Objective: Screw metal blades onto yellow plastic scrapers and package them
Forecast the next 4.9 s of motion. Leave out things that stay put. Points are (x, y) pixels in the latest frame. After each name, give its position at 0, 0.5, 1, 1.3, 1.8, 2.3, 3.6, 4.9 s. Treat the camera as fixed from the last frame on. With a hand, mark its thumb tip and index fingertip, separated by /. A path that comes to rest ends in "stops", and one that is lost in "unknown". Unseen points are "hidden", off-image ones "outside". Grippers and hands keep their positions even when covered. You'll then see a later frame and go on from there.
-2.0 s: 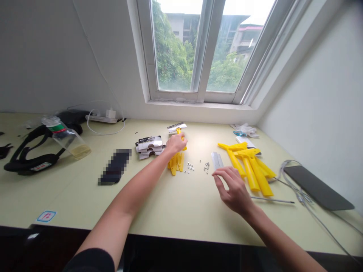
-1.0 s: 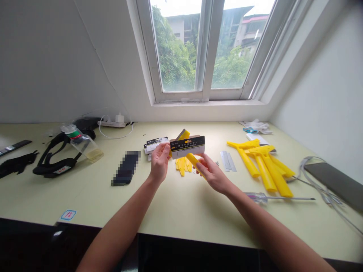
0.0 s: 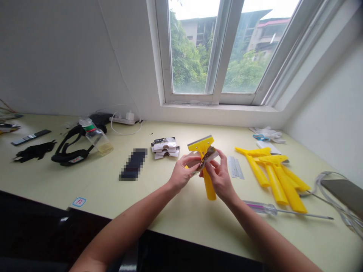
yellow plastic scraper: (205, 162) (202, 171) (182, 151) (139, 135) (154, 146) (162, 149) (203, 193) (203, 195)
black and white cardboard sleeve: (208, 158) (198, 160) (191, 168) (197, 162) (176, 128) (174, 139) stops
screwdriver with clear purple handle: (278, 211) (278, 211) (278, 211) (278, 211) (278, 211) (278, 211) (255, 166) (257, 170)
metal scraper blade: (200, 140) (194, 148) (174, 133) (122, 117) (142, 128) (157, 128) (220, 199) (220, 197)
small yellow clamp plate: hidden hidden hidden (127, 120) (143, 131) (158, 132) (217, 199) (216, 198)
left hand: (203, 166)/(202, 159) (197, 164)/(194, 157) (176, 145)/(175, 141) (128, 128)/(132, 129) (151, 134)/(151, 135) (162, 138)/(166, 138) (202, 197)/(211, 193) (203, 198)/(211, 196)
right hand: (207, 163)/(213, 151) (203, 163)/(208, 152) (201, 174)/(197, 174) (206, 166)/(204, 167) (179, 131)/(182, 127) (231, 189)/(228, 182) (275, 147)/(275, 148) (276, 152)/(276, 154)

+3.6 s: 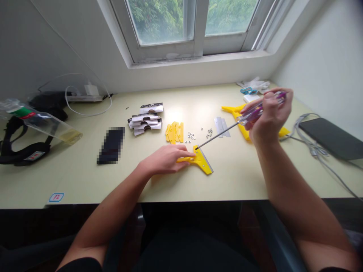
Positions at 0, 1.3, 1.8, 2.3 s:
screwdriver with clear purple handle: (241, 122) (244, 125) (245, 128) (225, 148)
right hand: (268, 92)/(268, 93) (270, 97)/(269, 100) (280, 101)/(274, 100) (219, 140)/(228, 138)

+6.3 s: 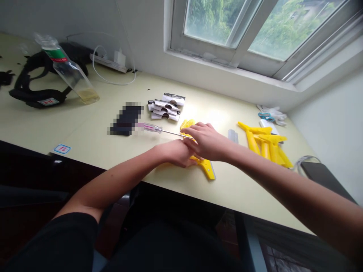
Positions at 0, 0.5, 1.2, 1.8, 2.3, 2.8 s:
yellow plastic scraper: (197, 161) (195, 159) (196, 161) (189, 160) (189, 160) (193, 161)
screwdriver with clear purple handle: (161, 130) (150, 124) (267, 136) (269, 133) (282, 138) (279, 148)
left hand: (197, 162)/(201, 157) (198, 164)/(205, 151) (195, 163)/(204, 163) (209, 149)/(209, 147) (205, 139)/(201, 142) (205, 158)/(208, 154)
right hand: (185, 140)/(181, 132) (150, 127)/(144, 121) (286, 126)/(307, 113) (294, 125)/(311, 116) (310, 129)/(328, 125) (312, 125)/(310, 124)

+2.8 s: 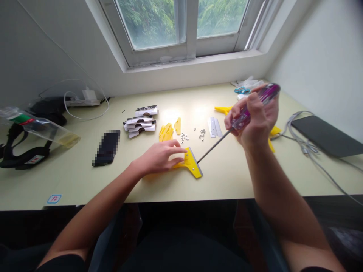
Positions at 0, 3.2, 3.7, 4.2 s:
yellow plastic scraper: (180, 164) (184, 157) stops
metal scraper blade: (196, 162) (194, 156) stops
small yellow clamp plate: (193, 163) (190, 157) stops

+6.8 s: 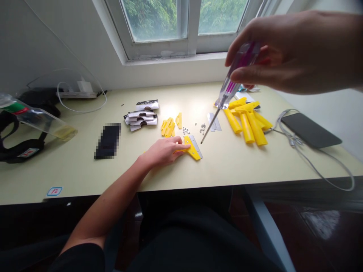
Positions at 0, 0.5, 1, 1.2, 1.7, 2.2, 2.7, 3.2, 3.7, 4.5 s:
screwdriver with clear purple handle: (216, 107) (214, 103) (211, 105) (211, 103) (209, 105) (197, 107) (214, 88) (225, 95) (242, 95) (247, 148)
left hand: (184, 152)/(191, 149) (184, 152)/(191, 148) (184, 152)/(191, 148) (184, 152)/(191, 148) (183, 152)/(191, 148) (183, 153)/(191, 148) (183, 153)/(191, 149) (185, 151)/(189, 140) (194, 131)/(195, 133) (184, 155)/(188, 144)

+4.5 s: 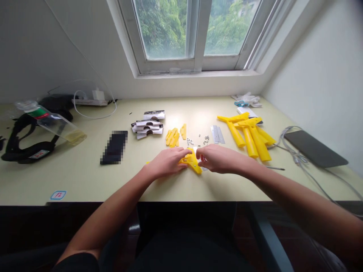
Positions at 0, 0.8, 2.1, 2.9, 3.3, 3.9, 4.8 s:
yellow plastic scraper: (185, 161) (174, 157) (174, 160) stops
metal scraper blade: (200, 159) (198, 163) (199, 158) (199, 158) (199, 158) (199, 161) (207, 188)
small yellow clamp plate: (196, 163) (193, 164) (176, 137) (183, 132) (179, 134) (174, 133) (174, 133)
left hand: (187, 166)/(192, 154) (173, 159)/(176, 150) (172, 165)/(176, 161) (172, 164)/(175, 160) (171, 164)/(175, 159) (172, 164)/(175, 160) (174, 165)/(176, 160)
right hand: (201, 164)/(202, 162) (198, 177)/(191, 160) (176, 146)/(176, 132) (188, 140)/(188, 133) (182, 136)/(180, 134) (201, 162)/(195, 156) (214, 207)/(210, 191)

